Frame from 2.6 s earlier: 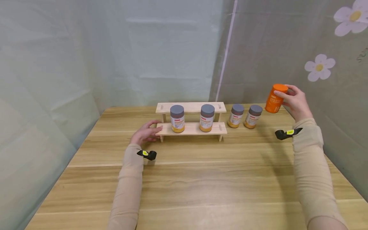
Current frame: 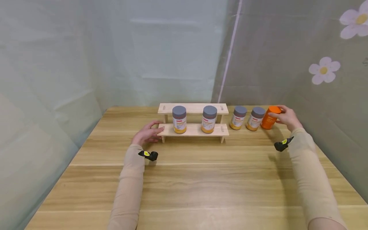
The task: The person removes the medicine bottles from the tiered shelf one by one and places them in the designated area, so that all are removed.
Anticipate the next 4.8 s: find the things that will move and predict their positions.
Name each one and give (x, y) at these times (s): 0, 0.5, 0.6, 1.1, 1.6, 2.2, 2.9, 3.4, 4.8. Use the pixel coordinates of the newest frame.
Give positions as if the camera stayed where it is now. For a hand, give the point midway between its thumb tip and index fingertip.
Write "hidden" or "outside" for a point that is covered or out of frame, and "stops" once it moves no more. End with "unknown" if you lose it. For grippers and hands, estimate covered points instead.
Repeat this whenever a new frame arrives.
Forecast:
white and yellow bottle with grey cap: (209, 119) (209, 119) (209, 119) (209, 119) (209, 119) (209, 119) (209, 119) (209, 119) (220, 117)
right hand: (268, 109) (269, 108) (271, 107) (269, 94) (246, 100) (231, 104) (215, 109) (207, 113) (218, 110)

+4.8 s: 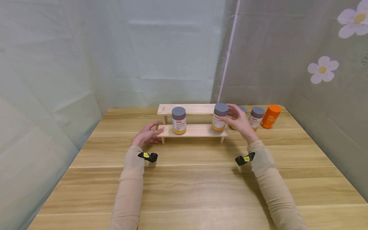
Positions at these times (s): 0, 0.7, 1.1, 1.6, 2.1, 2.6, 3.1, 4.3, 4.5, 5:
white and yellow bottle with grey cap: (220, 117) (239, 116) (243, 118) (244, 121) (242, 127) stops
right hand: (217, 111) (236, 110) (241, 112) (242, 116) (240, 121) (239, 123) (239, 123) (240, 108) (236, 108) (230, 107)

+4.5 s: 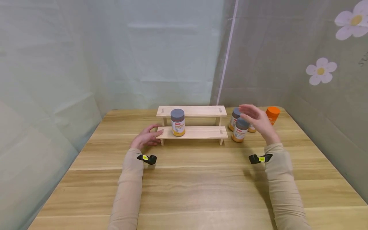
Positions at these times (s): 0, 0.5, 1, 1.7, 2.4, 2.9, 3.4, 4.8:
white and yellow bottle with grey cap: (178, 123) (178, 123) (178, 123) (178, 123) (178, 123) (178, 123) (179, 123) (203, 120)
right hand: (234, 110) (228, 108) (213, 112) (193, 118) (175, 120) (173, 120) (173, 121) (198, 116)

